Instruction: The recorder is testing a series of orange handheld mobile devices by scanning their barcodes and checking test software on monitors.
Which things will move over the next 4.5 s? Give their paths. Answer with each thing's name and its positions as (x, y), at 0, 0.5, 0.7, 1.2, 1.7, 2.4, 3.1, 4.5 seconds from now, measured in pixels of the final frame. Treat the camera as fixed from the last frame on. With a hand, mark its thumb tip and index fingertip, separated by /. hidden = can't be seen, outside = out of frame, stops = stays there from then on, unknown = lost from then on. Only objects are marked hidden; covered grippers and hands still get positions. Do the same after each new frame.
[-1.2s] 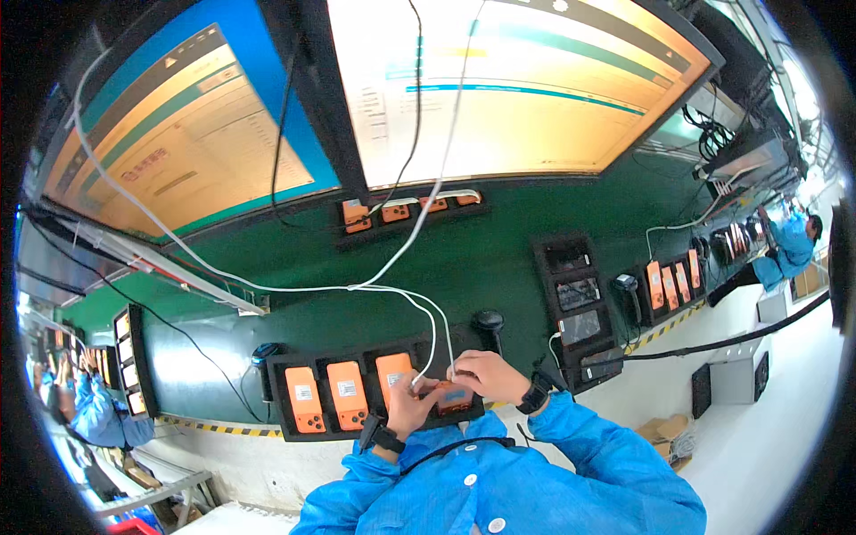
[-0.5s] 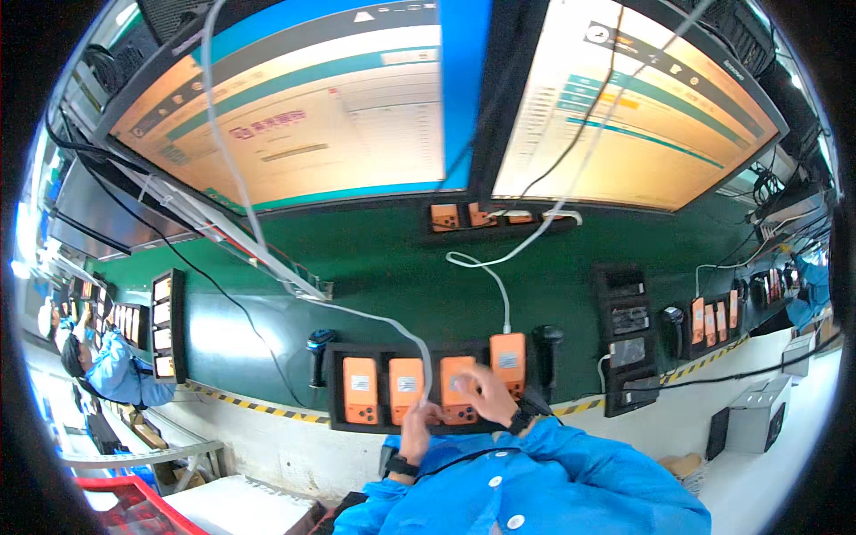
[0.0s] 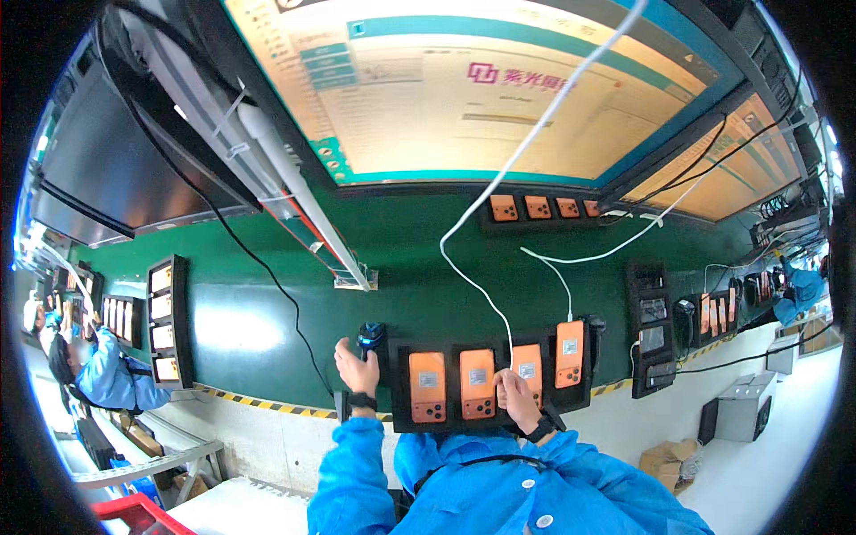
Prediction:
orange phone: (427, 387) (427, 387) (427, 387) (427, 387) (427, 387) (431, 405) (412, 365) hidden
black and blue barcode scanner: (369, 342) (393, 404) (411, 404) (387, 399) (349, 346) (349, 346) (349, 346) hidden
white USB cable: (445, 241) (410, 210) (339, 231) (353, 234) (377, 215) (424, 194) (403, 228) hidden
left hand: (370, 354)/(354, 344) (406, 410)/(404, 412) (422, 418)/(418, 423) (398, 412)/(395, 415) (379, 370)/(361, 354) (438, 408)/(432, 398) (391, 361)/(388, 344) (581, 437)/(579, 434)
right hand: (506, 373)/(496, 389) (443, 368)/(442, 372) (427, 366)/(427, 353) (425, 369)/(427, 350) (441, 349)/(438, 356) (439, 397)/(437, 387) (539, 419)/(540, 414) (571, 449)/(567, 445)

